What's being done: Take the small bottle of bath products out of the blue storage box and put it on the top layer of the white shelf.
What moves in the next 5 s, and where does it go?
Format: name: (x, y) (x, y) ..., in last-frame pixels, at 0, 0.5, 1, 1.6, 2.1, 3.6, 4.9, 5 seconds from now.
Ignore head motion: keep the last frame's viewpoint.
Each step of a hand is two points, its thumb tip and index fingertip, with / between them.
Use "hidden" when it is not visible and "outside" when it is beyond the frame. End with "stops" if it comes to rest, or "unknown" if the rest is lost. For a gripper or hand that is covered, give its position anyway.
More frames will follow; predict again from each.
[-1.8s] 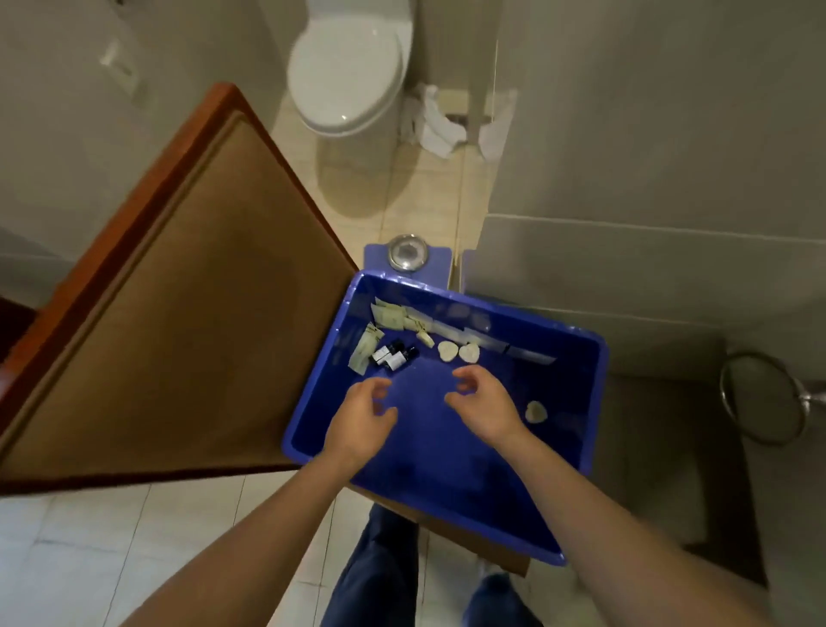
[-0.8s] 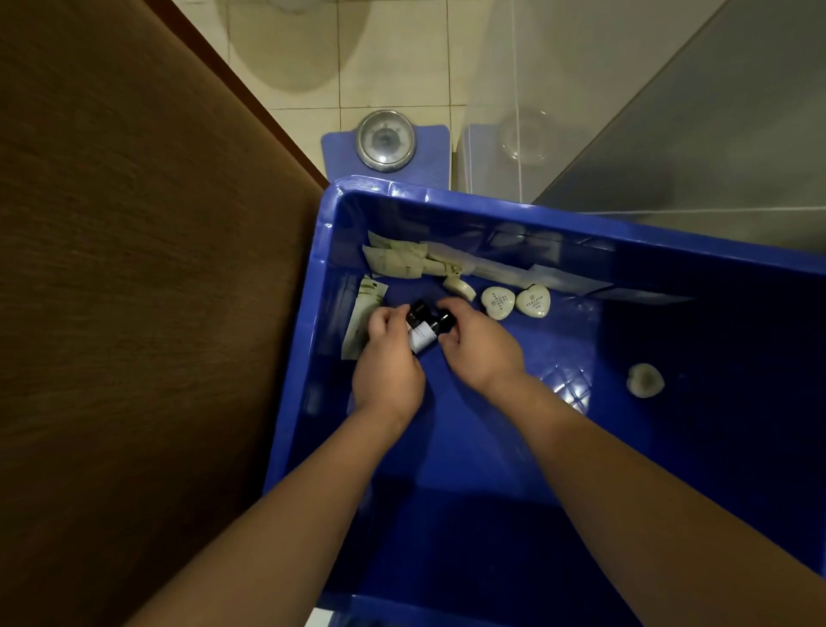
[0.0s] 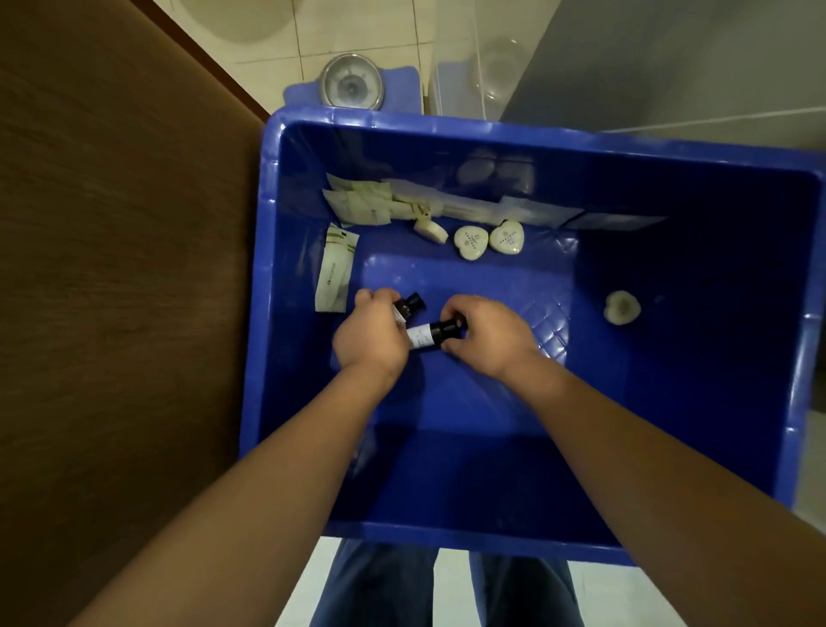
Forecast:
small dark bottle with white label: (405, 309) (456, 327) (734, 423) hidden hidden hidden hidden hidden
small dark bottle with white label: (432, 334) (490, 339) outside hidden hidden hidden hidden hidden
left hand: (395, 316)/(392, 295) (457, 333)/(450, 320) (694, 404)/(737, 422) unknown
right hand: (446, 341)/(445, 325) (487, 325)/(485, 310) outside/(792, 401) unknown

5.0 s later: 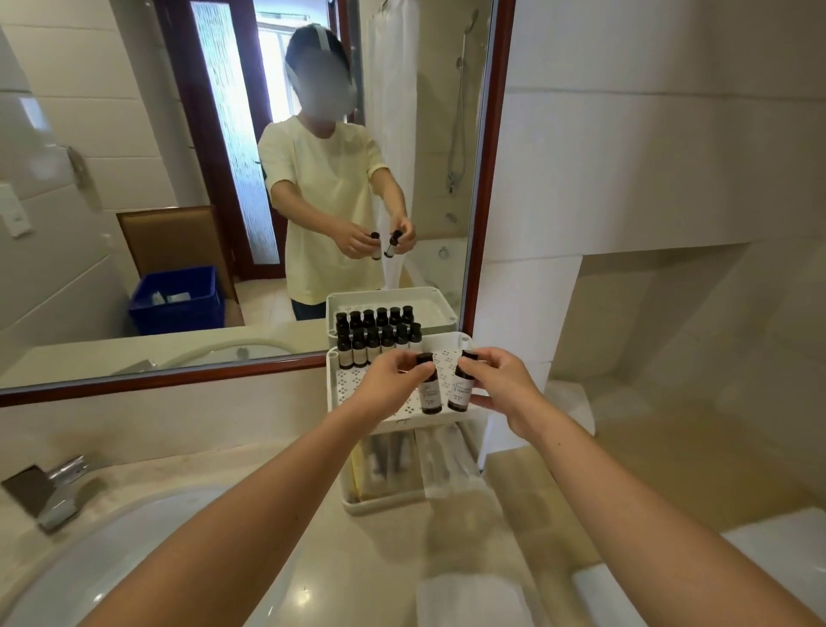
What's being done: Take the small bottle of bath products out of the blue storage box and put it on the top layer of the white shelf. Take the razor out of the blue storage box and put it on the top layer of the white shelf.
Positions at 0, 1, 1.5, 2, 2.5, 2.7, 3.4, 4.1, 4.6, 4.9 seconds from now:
small dark bottle with white label: (429, 385) (429, 336) (428, 339) (429, 338) (429, 338) (429, 338) (429, 338) hidden hidden hidden
small dark bottle with white label: (462, 383) (442, 340) (440, 338) (441, 336) (441, 336) (441, 336) (441, 336) hidden hidden hidden
left hand: (432, 361)/(432, 357) (433, 322)/(431, 311) (433, 323)/(430, 312) (429, 332)/(423, 313) (410, 365)/(401, 358) (389, 389)/(381, 381) outside unknown
right hand: (460, 359)/(461, 356) (441, 331)/(439, 324) (439, 327)/(435, 322) (449, 334)/(454, 316) (431, 349)/(432, 336) (411, 373)/(411, 358) outside unknown

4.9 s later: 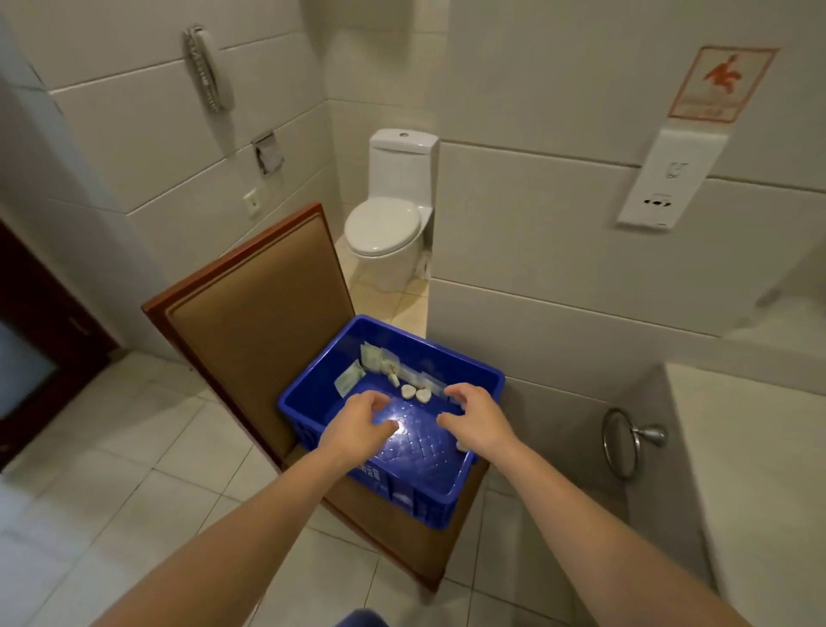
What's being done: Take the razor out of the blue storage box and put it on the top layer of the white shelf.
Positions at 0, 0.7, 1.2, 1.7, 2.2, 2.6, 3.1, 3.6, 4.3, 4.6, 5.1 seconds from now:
clear cotton swab packet with pink file: (431, 384) (431, 384) (431, 384) (431, 384) (431, 384) (431, 384) (426, 395) (398, 390) (373, 394) (371, 391) (364, 389)
left hand: (396, 419)/(387, 397) (360, 362)/(361, 352) (379, 381)/(382, 371) (397, 388)/(400, 376) (411, 393)/(413, 378) (412, 392)/(413, 377) (409, 393)/(409, 387) (395, 385)/(400, 388) (366, 378)/(366, 386) (365, 374)/(363, 384) (359, 369)/(361, 378)
right hand: (437, 415)/(443, 388) (401, 375)/(413, 365) (420, 386)/(432, 376) (429, 392)/(442, 378) (433, 395)/(440, 383) (428, 392)/(435, 375) (431, 396)/(428, 401) (396, 391)/(393, 388) (397, 393)/(403, 384) (400, 380)/(399, 380) (399, 379)/(399, 378)

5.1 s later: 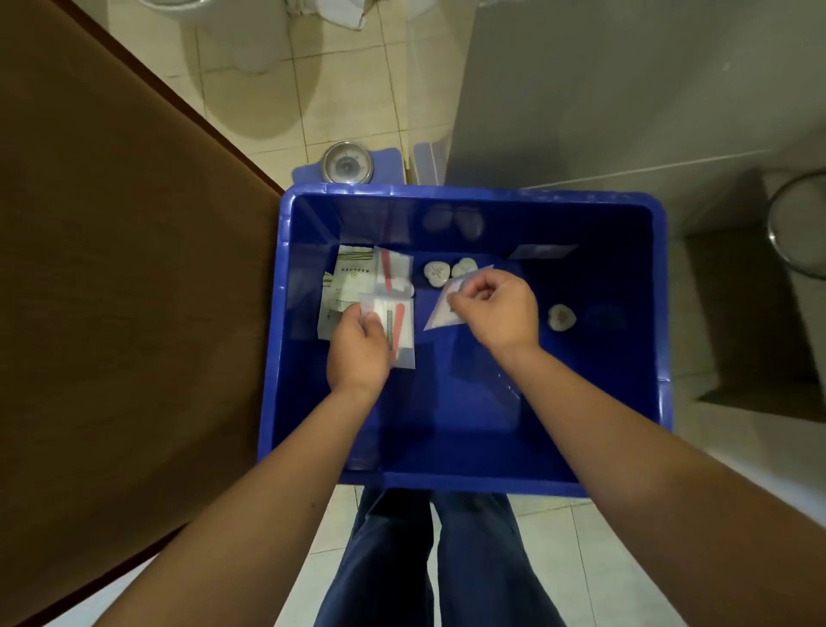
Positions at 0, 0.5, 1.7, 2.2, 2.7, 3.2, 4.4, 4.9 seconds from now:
clear cotton swab packet with pink file: (390, 331) (484, 325) hidden hidden hidden hidden hidden hidden
clear cotton swab packet with pink file: (454, 300) (561, 311) hidden hidden hidden hidden hidden hidden
left hand: (367, 310)/(379, 322) (444, 292)/(465, 298) unknown
right hand: (457, 297)/(462, 300) (556, 335)/(607, 278) unknown

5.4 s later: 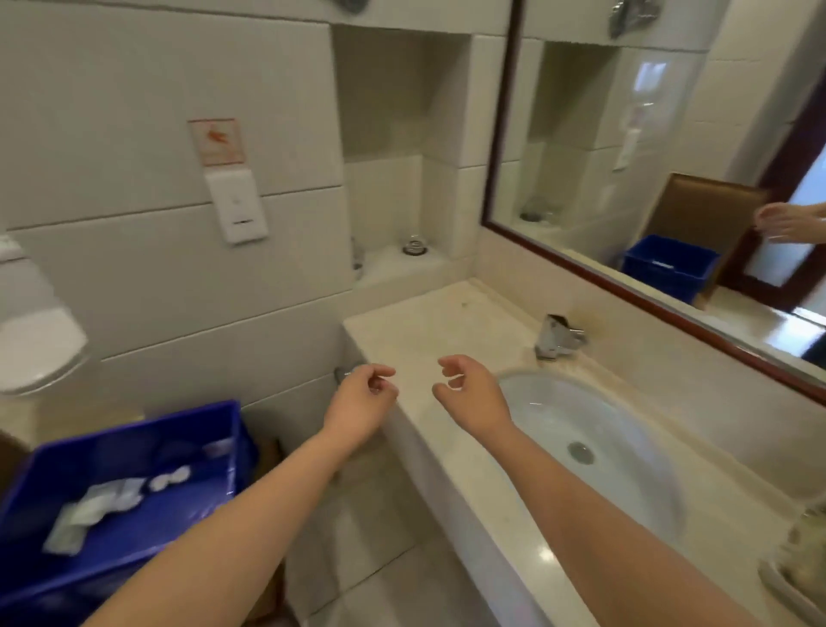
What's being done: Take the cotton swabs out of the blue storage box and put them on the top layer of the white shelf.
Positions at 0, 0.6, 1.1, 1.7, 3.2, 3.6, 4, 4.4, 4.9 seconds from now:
clear cotton swab packet with pink file: (126, 493) (126, 493) (126, 493) (126, 493) (123, 489) (160, 478) (182, 475) (184, 477) (179, 485)
left hand: (391, 387)/(397, 373) (89, 500)/(88, 485) outside (48, 483)/(49, 475) (98, 507)/(111, 478) (157, 486)/(163, 467) (179, 479)/(176, 479) (179, 477)/(175, 482) (171, 487)/(168, 490)
right hand: (436, 387)/(438, 363) (155, 479)/(156, 444) (67, 486)/(69, 457) (103, 463)/(110, 448) (138, 492)/(133, 496) (172, 471)/(166, 474) (197, 459)/(193, 460) (214, 454)/(214, 435) (214, 460)/(210, 453)

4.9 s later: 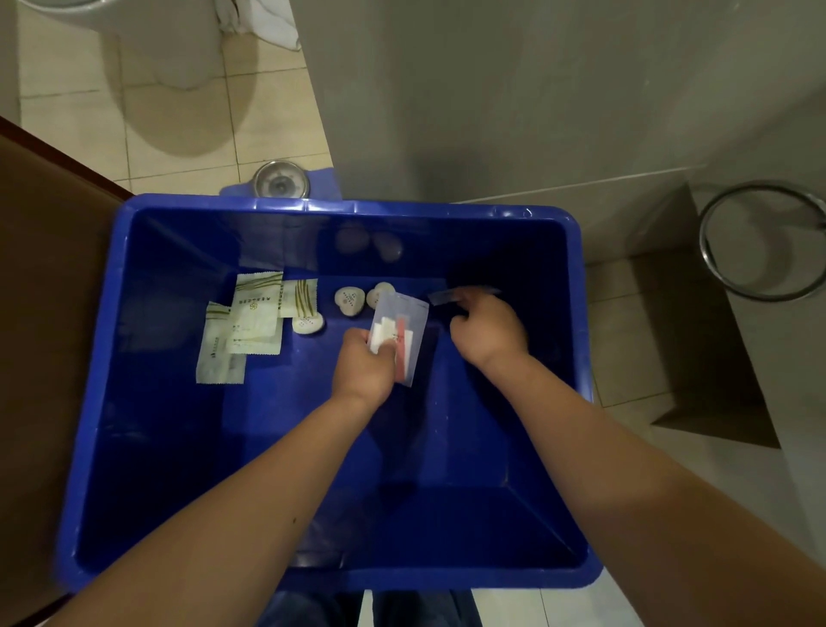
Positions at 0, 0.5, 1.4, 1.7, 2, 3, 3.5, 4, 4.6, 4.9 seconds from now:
clear cotton swab packet with pink file: (398, 336) (391, 333) (689, 187) hidden hidden hidden hidden hidden hidden hidden
clear cotton swab packet with pink file: (461, 295) (444, 358) (654, 302) outside hidden hidden hidden hidden hidden hidden
left hand: (385, 337)/(379, 339) (387, 353)/(378, 347) (656, 289)/(773, 233) unknown
right hand: (466, 317)/(448, 291) (439, 331)/(450, 347) outside unknown

